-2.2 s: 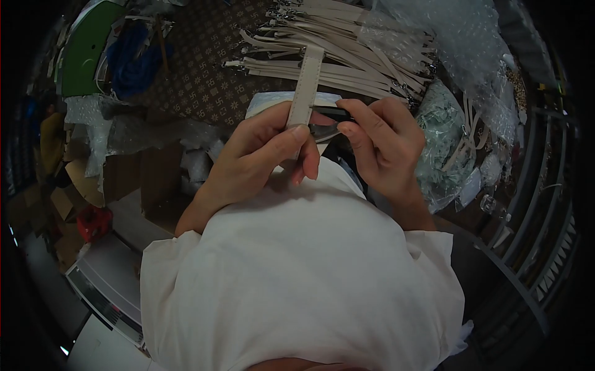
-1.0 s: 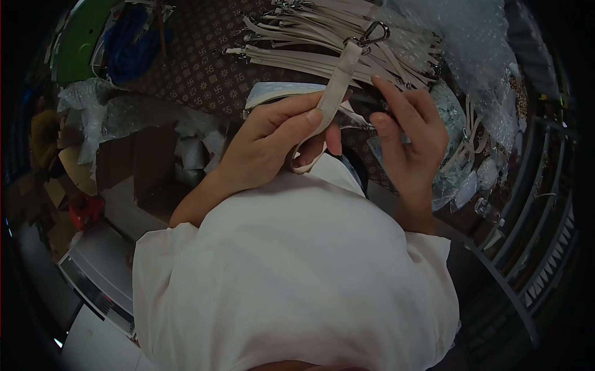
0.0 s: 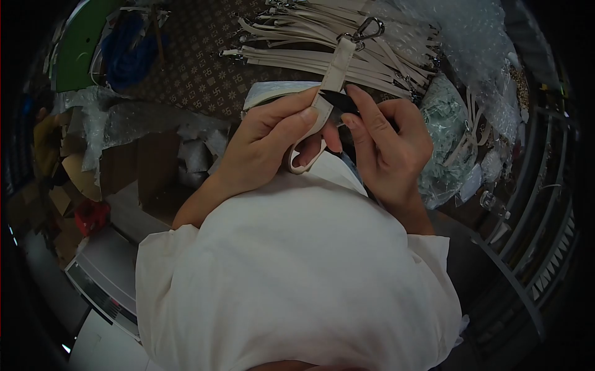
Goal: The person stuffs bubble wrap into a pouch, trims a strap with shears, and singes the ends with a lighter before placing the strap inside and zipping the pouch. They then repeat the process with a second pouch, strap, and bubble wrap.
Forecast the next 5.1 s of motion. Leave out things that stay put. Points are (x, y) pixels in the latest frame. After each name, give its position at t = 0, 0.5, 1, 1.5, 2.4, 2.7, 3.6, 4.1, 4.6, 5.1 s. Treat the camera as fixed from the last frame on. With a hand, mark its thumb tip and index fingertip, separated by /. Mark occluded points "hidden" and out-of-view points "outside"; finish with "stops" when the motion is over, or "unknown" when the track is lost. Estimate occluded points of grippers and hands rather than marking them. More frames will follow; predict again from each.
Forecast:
cream strap with metal clasps: (323, 109) (323, 106) (322, 119) (322, 120) (325, 102) (369, 118) (316, 118) (283, 80) (300, 118) (295, 116)
black thread shears: (343, 102) (385, 89) (344, 112) (345, 112) hidden hidden hidden hidden hidden hidden
pale blue and cream zip pouch: (282, 94) (282, 94) (282, 94) (282, 94) (282, 94) (282, 94) (282, 94) (282, 94) (303, 94) (298, 94)
left hand: (308, 113)/(337, 98) (308, 109)/(341, 98) (309, 113)/(343, 104) (313, 114)/(343, 105) (202, 44)/(213, 35) (319, 154)/(331, 147) (300, 136)/(316, 153) (227, 70)/(271, 59) (281, 123)/(294, 121) (290, 117)/(284, 118)
right hand: (347, 121)/(356, 92) (372, 104)/(387, 77) (350, 129)/(356, 100) (352, 125)/(356, 103) (360, 134)/(348, 135) (409, 126)/(390, 105) (346, 105)/(342, 88) (309, 83)/(303, 71) (316, 115)/(310, 112) (329, 124)/(309, 121)

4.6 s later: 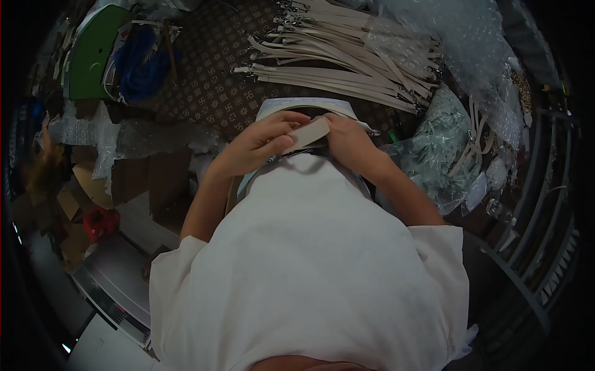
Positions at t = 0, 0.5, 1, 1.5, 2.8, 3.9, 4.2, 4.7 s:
cream strap with metal clasps: (309, 134) (304, 131) hidden hidden (239, 113) (239, 113) hidden hidden
pale blue and cream zip pouch: (311, 111) (306, 112) (319, 108) (318, 106) (225, 106) (202, 123) (207, 120) (233, 113)
left hand: (292, 140)/(303, 137) (300, 134)/(294, 135) (318, 125)/(306, 125) (321, 117)/(321, 117) (254, 134)/(268, 142) (220, 161)/(233, 171) (227, 169)/(235, 185) (205, 108)/(227, 106)
right hand: (324, 131)/(319, 128) (336, 139)/(317, 137) (339, 147)/(328, 144) (351, 130)/(347, 115) (261, 136)/(262, 130) (221, 162)/(223, 158) (211, 114)/(212, 108) (216, 69)/(220, 62)

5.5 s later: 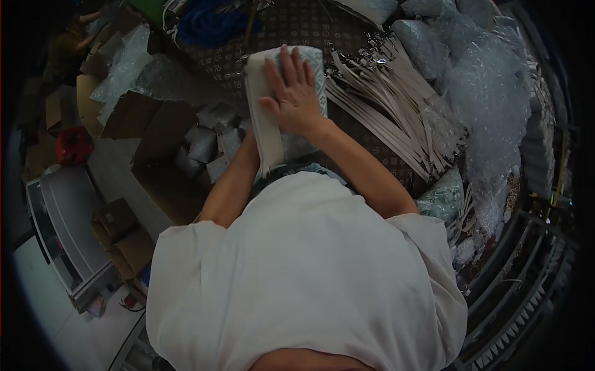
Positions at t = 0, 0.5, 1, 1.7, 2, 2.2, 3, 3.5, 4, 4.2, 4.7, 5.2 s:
pale blue and cream zip pouch: (284, 107) (168, 142) (200, 141) (200, 141) (200, 141) hidden hidden hidden hidden hidden hidden hidden
pale blue and cream zip pouch: (422, 48) (422, 48) (422, 48) (391, 69) (357, 153) (359, 153) (386, 166) (391, 168) (396, 169) (400, 169) stops
bubble wrap sheet: hidden hidden hidden hidden hidden hidden hidden hidden (454, 122) (456, 119) (414, 96) (374, 75)
left hand: (261, 93)/(278, 87) (181, 157)/(188, 148) (280, 88)/(267, 74) (282, 86)/(269, 73) (339, 109)/(347, 116) (340, 98)/(349, 113) (350, 144)/(373, 139) (357, 141)/(373, 138) (355, 141)/(372, 139) (359, 148)/(373, 141) (358, 88)/(366, 85) (342, 68)/(344, 70)
right hand: (260, 92)/(271, 53) (369, 92)/(382, 81) (423, 64)/(424, 70) (412, 105)/(409, 97) (373, 167)/(389, 153) (374, 175)/(391, 159) (439, 228)/(440, 228) (417, 173)/(424, 167) (455, 118)/(460, 117) (447, 110)/(453, 114) (438, 117)/(433, 109) (420, 113)/(453, 107)

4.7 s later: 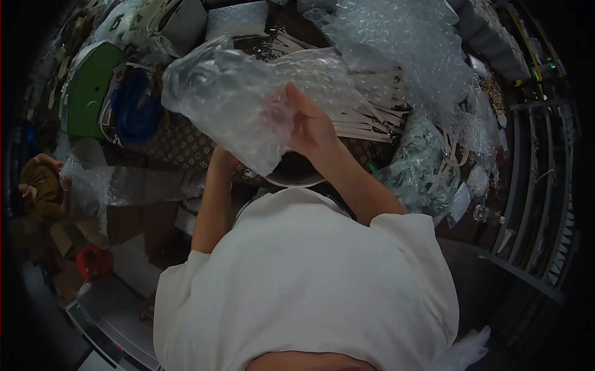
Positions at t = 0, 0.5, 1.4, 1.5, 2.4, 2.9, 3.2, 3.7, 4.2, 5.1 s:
pale blue and cream zip pouch: (296, 172) (296, 172) (296, 172) (296, 172) (296, 172) (302, 165) (297, 156) (294, 162) (294, 158) (295, 173)
bubble wrap sheet: (249, 100) (259, 89) (284, 128) (280, 121) (295, 170) (298, 171) (295, 157) (297, 165) (306, 165) hidden
left hand: (239, 116)/(253, 104) (226, 104)/(234, 102) (220, 142)/(212, 128) (219, 143)/(211, 130) (270, 176)/(285, 157) (277, 190)/(293, 160) (272, 164)/(276, 150) (287, 183)/(282, 171) (305, 186)/(304, 185) (275, 144)/(276, 124)
right hand: (288, 96)/(280, 92) (301, 96)/(326, 66) (384, 170)/(362, 105) (370, 173)/(359, 118) (320, 171)/(310, 170) (332, 191)/(321, 178) (323, 170)/(317, 164) (311, 183)/(322, 175) (294, 144)/(291, 135) (290, 94)/(289, 89)

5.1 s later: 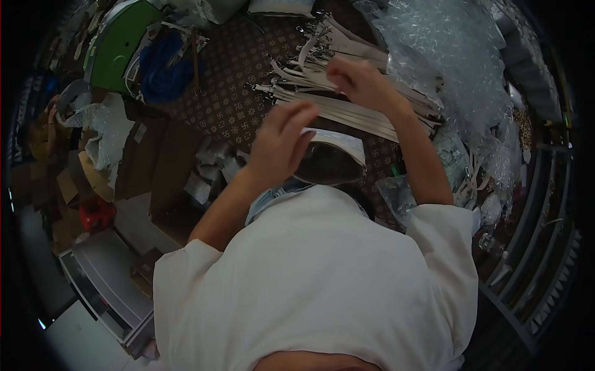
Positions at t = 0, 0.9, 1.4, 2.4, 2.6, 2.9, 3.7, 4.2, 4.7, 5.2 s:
black thread shears: hidden hidden hidden hidden (413, 152) (427, 113) (306, 171) (306, 172) (298, 172) (295, 177)
cream strap with metal clasps: (314, 54) (314, 153) (314, 140) (277, 128) (281, 128) (290, 146) (282, 179) (282, 181) (277, 180) (277, 185)
left hand: (310, 128)/(315, 108) (278, 171)/(279, 176) (278, 172)/(284, 162) (275, 126)/(294, 118) (278, 129)/(295, 122) (290, 149)/(305, 147) (274, 191)/(286, 178) (276, 189)/(288, 181) (273, 191)/(285, 178) (274, 194)/(285, 182)
right hand: (332, 81)/(332, 75) (360, 134)/(358, 129) (366, 125)/(363, 122) (403, 162)/(408, 160) (408, 156)/(416, 154) (422, 122)/(419, 115) (313, 188)/(302, 156) (315, 187)/(304, 159) (307, 189)/(298, 156) (304, 191)/(297, 164)

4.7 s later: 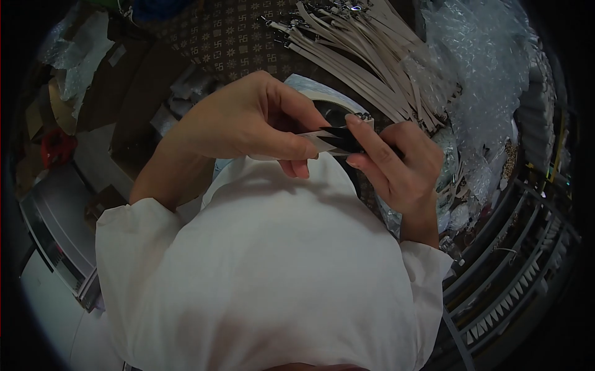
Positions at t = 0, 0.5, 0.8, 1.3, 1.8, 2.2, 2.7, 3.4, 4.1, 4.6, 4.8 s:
black thread shears: (348, 140) (338, 144) (372, 136) (375, 117) (407, 67) hidden hidden hidden hidden hidden (416, 136)
cream strap with metal clasps: (316, 142) (312, 147) (319, 145) (310, 109) (301, 96) (273, 95) (235, 80) (209, 97) (172, 111) (187, 90) (185, 92)
left hand: (309, 155)/(325, 141) (307, 159)/(322, 146) (307, 161)/(320, 147) (309, 95)/(309, 101) (284, 122)/(313, 125) (285, 74)/(308, 84) (158, 37)/(183, 23) (164, 85)/(186, 43) (135, 70)/(160, 84) (188, 76)/(213, 69) (187, 89)/(213, 84)
right hand: (350, 162)/(356, 121) (342, 163)/(348, 129) (364, 154)/(377, 116) (335, 121)/(346, 104) (407, 67)/(380, 84) (407, 120)/(409, 115) (277, 110)/(270, 119) (280, 135)/(273, 142) (359, 93)/(356, 80) (392, 146)/(402, 142) (408, 134)/(415, 132)

